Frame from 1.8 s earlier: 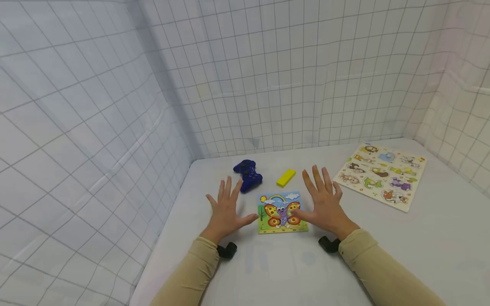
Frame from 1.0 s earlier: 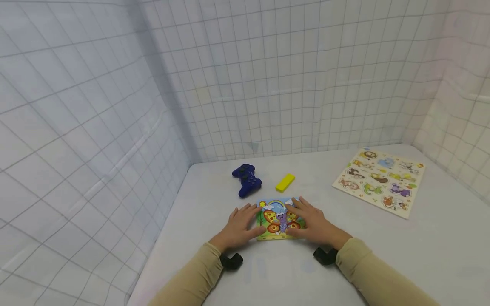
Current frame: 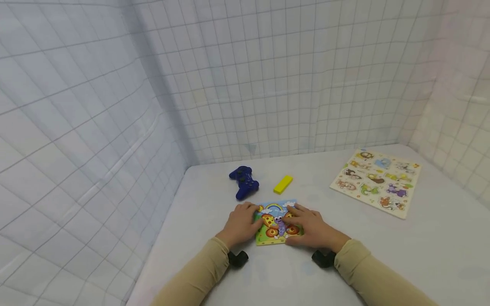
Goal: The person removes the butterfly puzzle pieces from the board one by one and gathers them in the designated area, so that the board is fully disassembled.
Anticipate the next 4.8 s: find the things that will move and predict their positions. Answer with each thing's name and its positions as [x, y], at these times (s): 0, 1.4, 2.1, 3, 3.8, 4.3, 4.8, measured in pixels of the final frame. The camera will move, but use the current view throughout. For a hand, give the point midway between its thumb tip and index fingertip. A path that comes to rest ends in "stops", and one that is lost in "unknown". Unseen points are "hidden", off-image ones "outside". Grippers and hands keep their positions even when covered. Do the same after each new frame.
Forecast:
sun puzzle piece: [264, 212] [264, 213] [264, 212] [263, 209] [240, 204] [221, 216] [219, 215]
left hand: [254, 213] [253, 213] [253, 211] [254, 208] [230, 203] [211, 212] [210, 215]

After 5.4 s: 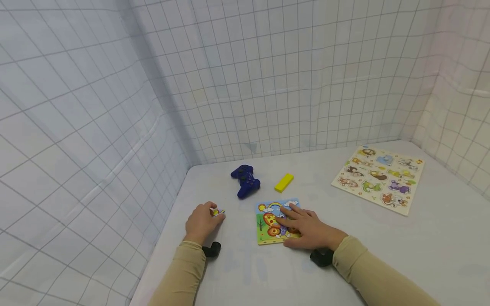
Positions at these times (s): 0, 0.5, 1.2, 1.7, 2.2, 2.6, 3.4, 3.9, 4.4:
rainbow puzzle piece: [276, 207] [276, 207] [276, 208] [277, 208] [277, 207] [277, 208] [239, 208] [235, 213] [235, 213]
left hand: [212, 211] [256, 207] [262, 210] [262, 210] [262, 207] [262, 207] [223, 207] [219, 210] [219, 212]
right hand: [271, 230] [272, 229] [278, 221] [278, 225] [278, 225] [277, 225] [280, 223] [281, 223] unknown

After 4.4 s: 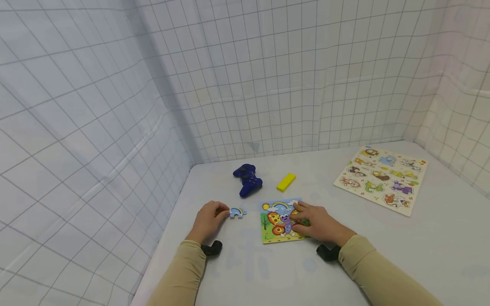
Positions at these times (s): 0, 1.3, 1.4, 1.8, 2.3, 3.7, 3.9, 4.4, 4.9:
cloud puzzle piece: [292, 205] [292, 205] [292, 205] [292, 205] [294, 205] [274, 203] [259, 204] [253, 210] [252, 210]
left hand: [221, 211] [275, 203] [276, 204] [279, 208] [283, 209] [261, 203] [248, 205] [241, 210] [240, 211]

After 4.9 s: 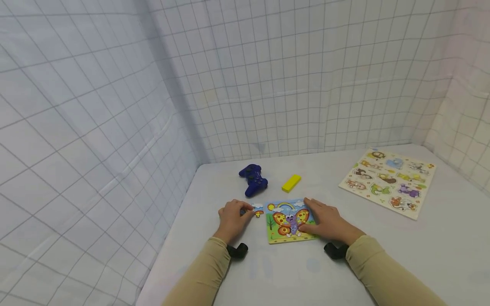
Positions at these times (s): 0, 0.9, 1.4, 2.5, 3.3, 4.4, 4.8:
left hand: [246, 211] [245, 212] [269, 222] [266, 219] stops

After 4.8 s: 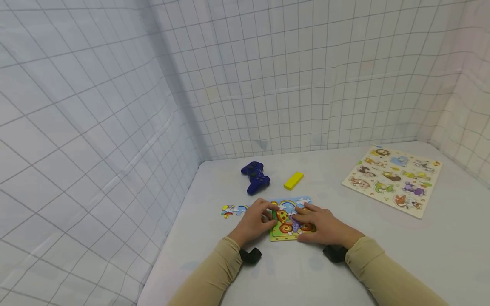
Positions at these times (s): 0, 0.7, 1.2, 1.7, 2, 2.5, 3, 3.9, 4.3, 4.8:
tree and yellow wing puzzle piece: [280, 215] [280, 215] [248, 207] [224, 222] stops
left hand: [270, 216] [270, 215] [239, 209] [215, 221] [218, 220] [215, 215] [214, 214] [249, 207] [277, 214] [277, 214]

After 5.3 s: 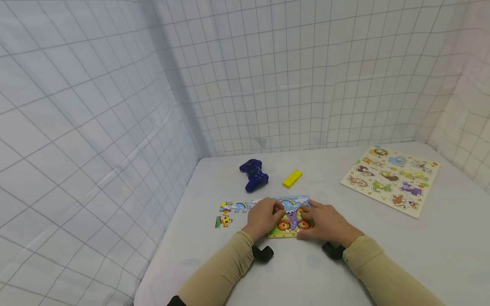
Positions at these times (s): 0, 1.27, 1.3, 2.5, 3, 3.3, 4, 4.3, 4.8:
purple butterfly body puzzle piece: [291, 216] [237, 219] [239, 219] [240, 224] stops
left hand: [276, 211] [223, 212] [224, 213] [228, 219] [227, 220] [228, 220] [270, 208] [284, 208] [286, 212]

